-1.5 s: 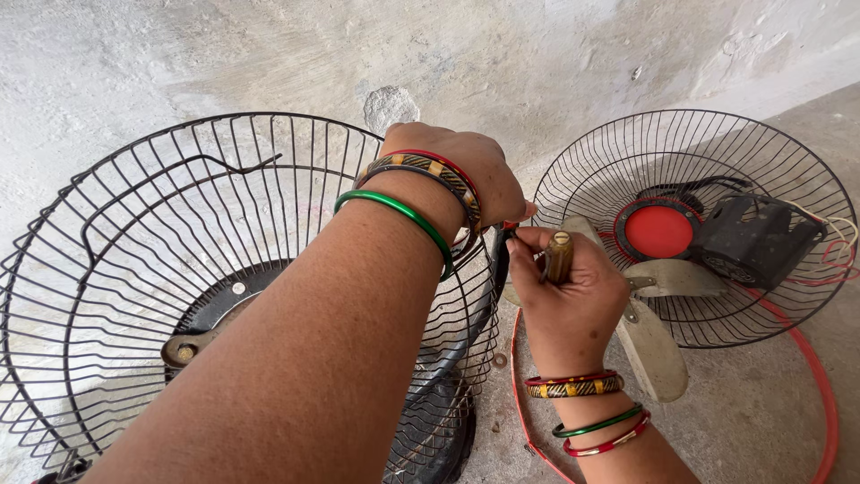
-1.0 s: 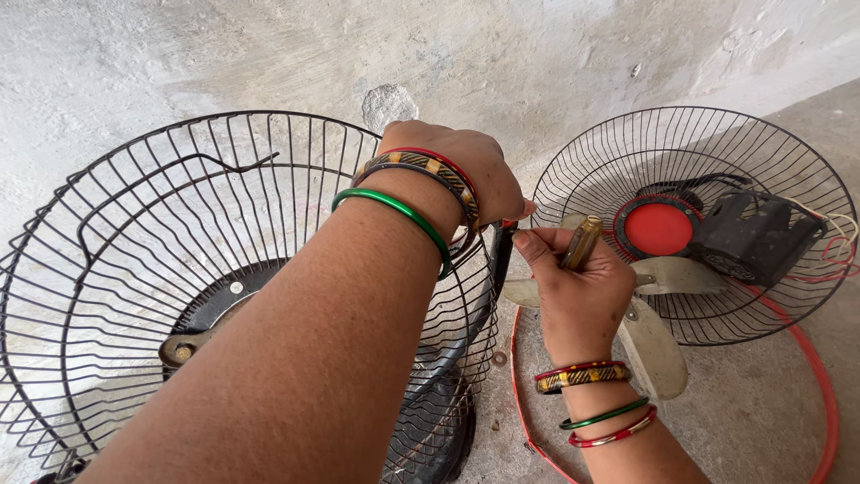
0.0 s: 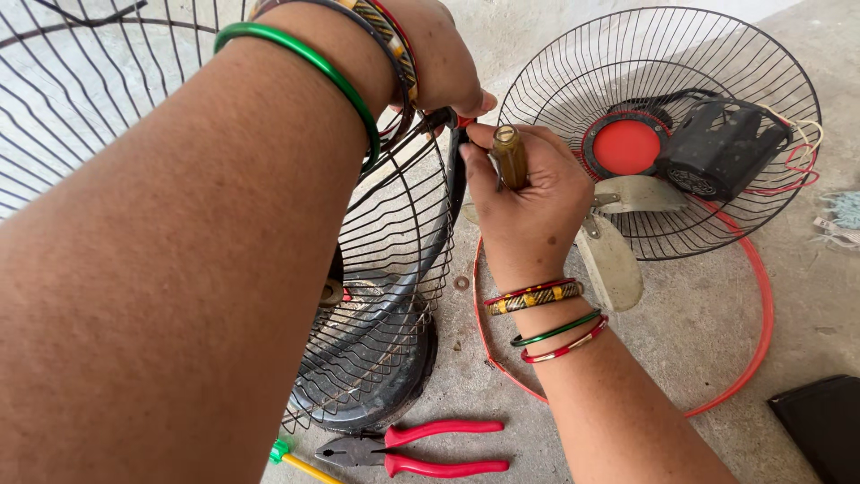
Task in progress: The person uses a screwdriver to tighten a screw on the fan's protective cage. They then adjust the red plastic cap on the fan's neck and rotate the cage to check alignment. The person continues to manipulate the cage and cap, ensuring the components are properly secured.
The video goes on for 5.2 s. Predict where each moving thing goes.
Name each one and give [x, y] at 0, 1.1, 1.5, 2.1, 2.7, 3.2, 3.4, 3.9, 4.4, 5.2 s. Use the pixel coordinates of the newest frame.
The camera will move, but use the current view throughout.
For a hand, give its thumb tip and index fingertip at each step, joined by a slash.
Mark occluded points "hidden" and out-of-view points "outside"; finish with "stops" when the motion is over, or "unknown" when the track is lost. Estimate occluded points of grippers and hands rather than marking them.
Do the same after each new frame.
amber-handled screwdriver: [509, 157] [545, 130] [522, 146] [501, 135] [495, 152] [528, 119] [522, 123] [488, 150] [497, 150] [539, 117]
black wire fan cage with metal bracket: [175, 134] [162, 182] [162, 173] [163, 183] [151, 192] stops
left hand: [493, 91]/[433, 65] [492, 90]/[428, 66] [487, 95]/[426, 68] [481, 94]/[424, 74] [477, 92]/[422, 74] [459, 82]/[423, 72] [456, 82]/[419, 78] [452, 83]/[425, 75] [452, 76]/[426, 73] [468, 83]/[425, 72]
right hand: [468, 147]/[479, 129] [478, 126]/[492, 133] [480, 122]/[493, 121] [477, 120]/[495, 121] [465, 134]/[485, 129] [475, 115]/[479, 131] [475, 122]/[493, 149] [479, 137]/[486, 127] [466, 131]/[485, 124] [490, 106]/[492, 134]

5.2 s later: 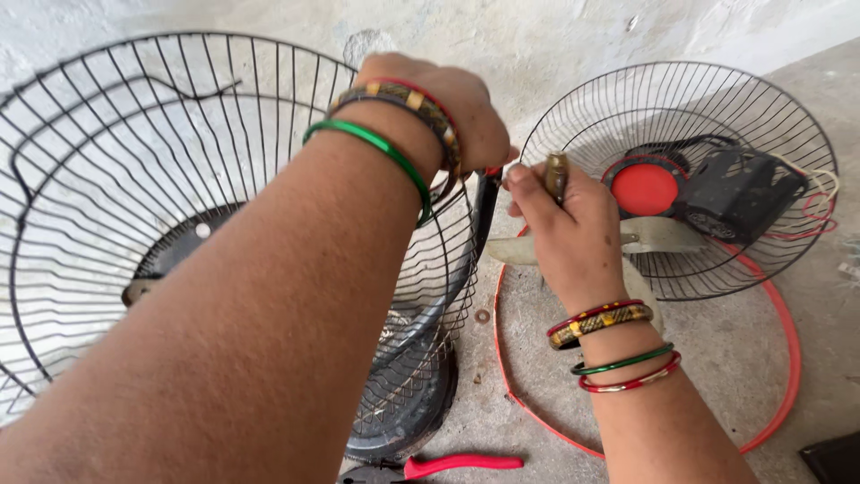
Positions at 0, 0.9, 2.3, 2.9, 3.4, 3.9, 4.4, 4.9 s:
amber-handled screwdriver: [555, 179] [578, 189] [553, 206] [547, 206] [548, 205] [548, 210] [535, 215] [552, 250]
left hand: [493, 150]/[455, 139] [508, 153]/[449, 140] [499, 155]/[445, 140] [501, 153]/[445, 141] [498, 154]/[447, 138] [501, 152]/[445, 139] [502, 175]/[448, 143] [497, 172]/[459, 142]
right hand: [512, 169]/[513, 191] [629, 175]/[588, 175] [552, 217]/[548, 189] [546, 218]/[541, 188] [552, 219]/[546, 188] [531, 218]/[541, 189] [528, 221]/[536, 202] [544, 209]/[519, 225]

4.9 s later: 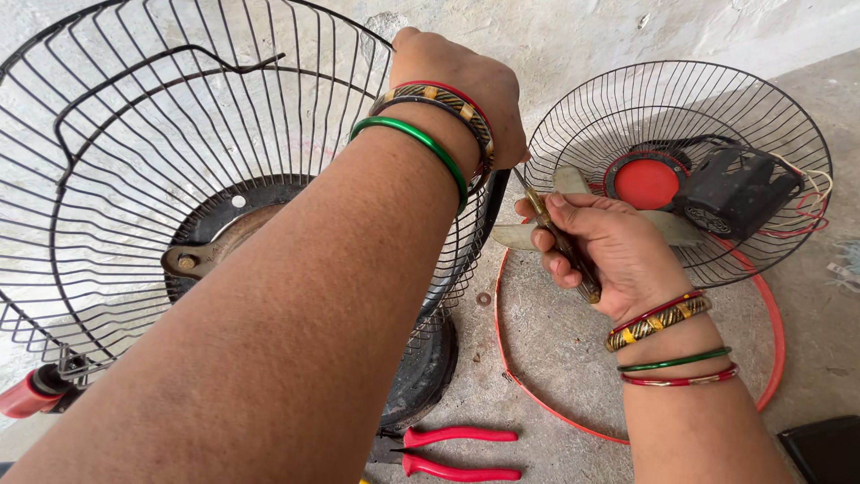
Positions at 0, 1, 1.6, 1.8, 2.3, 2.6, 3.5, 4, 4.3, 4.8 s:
amber-handled screwdriver: [556, 235] [551, 241] [537, 201] [523, 190] [543, 241] [537, 216] [547, 244] [551, 242] [533, 201] [541, 248]
left hand: [508, 156]/[472, 125] [488, 147]/[469, 132] [487, 149]/[467, 129] [501, 156]/[468, 126] [491, 146]/[470, 130] [485, 142]/[469, 131] [487, 135]/[467, 126] [513, 155]/[488, 136] [514, 162]/[487, 144] [512, 168]/[486, 144]
right hand: [551, 195]/[526, 210] [540, 199]/[518, 208] [522, 200]/[528, 192] [525, 192]/[526, 195] [531, 188]/[514, 203] [516, 213]/[512, 193] [537, 191]/[514, 195] [526, 212]/[525, 187] [532, 197]/[530, 166] [531, 194]/[534, 186]

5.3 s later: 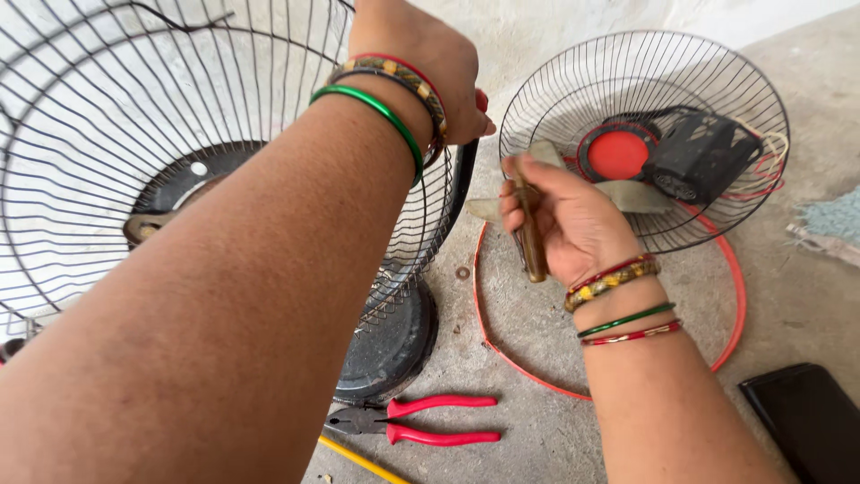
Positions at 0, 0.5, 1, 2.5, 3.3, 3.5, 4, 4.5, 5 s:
amber-handled screwdriver: [528, 223] [524, 233] [547, 155] [523, 169] [528, 191] [526, 198] [516, 174] [525, 206] [513, 171]
black wire fan cage with metal bracket: [215, 175] [204, 183] [197, 186] [201, 190] stops
left hand: [481, 128]/[434, 103] [488, 93]/[426, 97] [487, 92]/[425, 101] [482, 99]/[417, 114] [484, 107]/[420, 126] [484, 105]/[420, 120] [483, 104]/[423, 115] [487, 106]/[427, 121] [483, 104]/[426, 112]
right hand: [525, 157]/[509, 169] [539, 204]/[521, 201] [565, 171]/[555, 144] [528, 185]/[519, 144] [536, 172]/[519, 178] [539, 175]/[526, 185] [511, 185]/[523, 159] [531, 172]/[502, 183] [512, 186]/[517, 162]

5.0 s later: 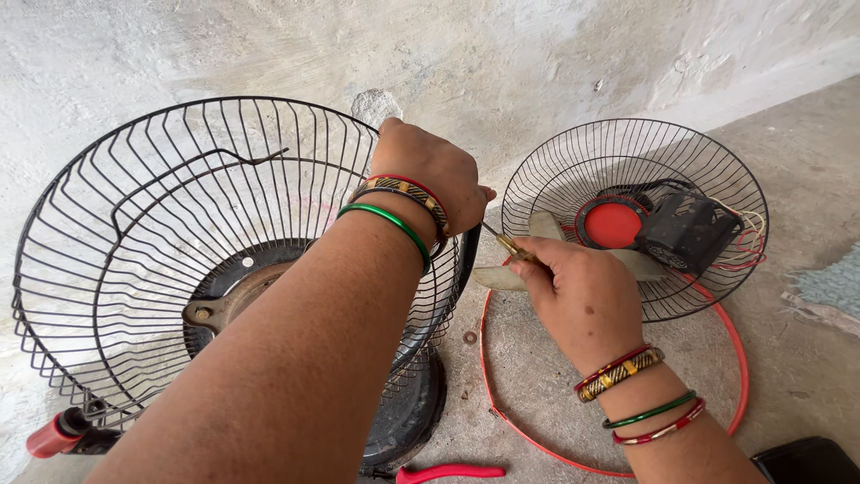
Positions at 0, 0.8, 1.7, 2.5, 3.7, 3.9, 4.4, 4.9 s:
amber-handled screwdriver: [516, 250] [524, 254] [536, 271] [528, 263] stops
left hand: [488, 195]/[440, 199] [489, 194]/[436, 203] [489, 198]/[443, 200] [488, 195]/[432, 205] [483, 196]/[433, 214] stops
right hand: [515, 264]/[519, 242] [520, 263]/[513, 232] [538, 261]/[527, 252] [523, 273]/[520, 252] [534, 269]/[522, 236] [533, 273]/[520, 231] [528, 269]/[520, 240] [527, 268]/[519, 237]

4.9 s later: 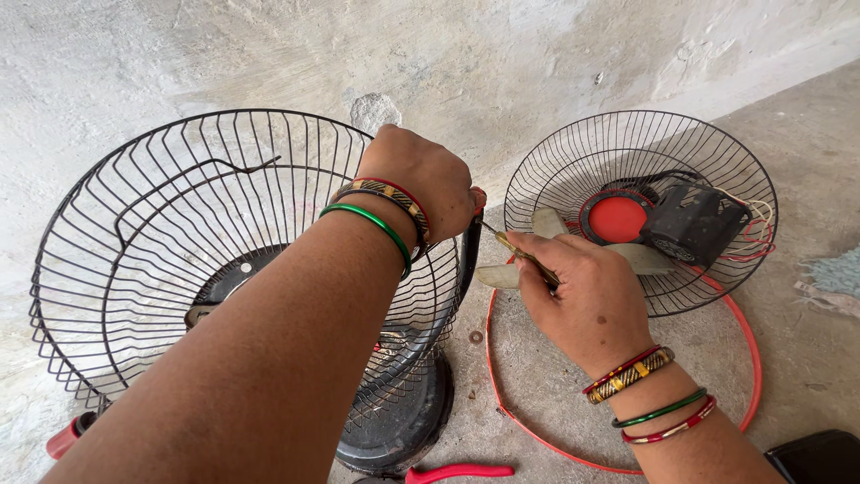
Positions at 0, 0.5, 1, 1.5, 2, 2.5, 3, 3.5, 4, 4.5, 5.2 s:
amber-handled screwdriver: [521, 255] [528, 253] [521, 254] [522, 261] [521, 254] [525, 268] [515, 250] [522, 280] [516, 250] stops
right hand: [521, 264]/[512, 234] [529, 259]/[519, 232] [517, 262]/[511, 235] [529, 257]/[518, 257] [512, 262]/[511, 243] [526, 252]/[514, 251] [513, 263]/[513, 239] [518, 256]/[502, 255] [518, 262]/[515, 235] [519, 249]/[508, 232] [518, 248]/[516, 227]

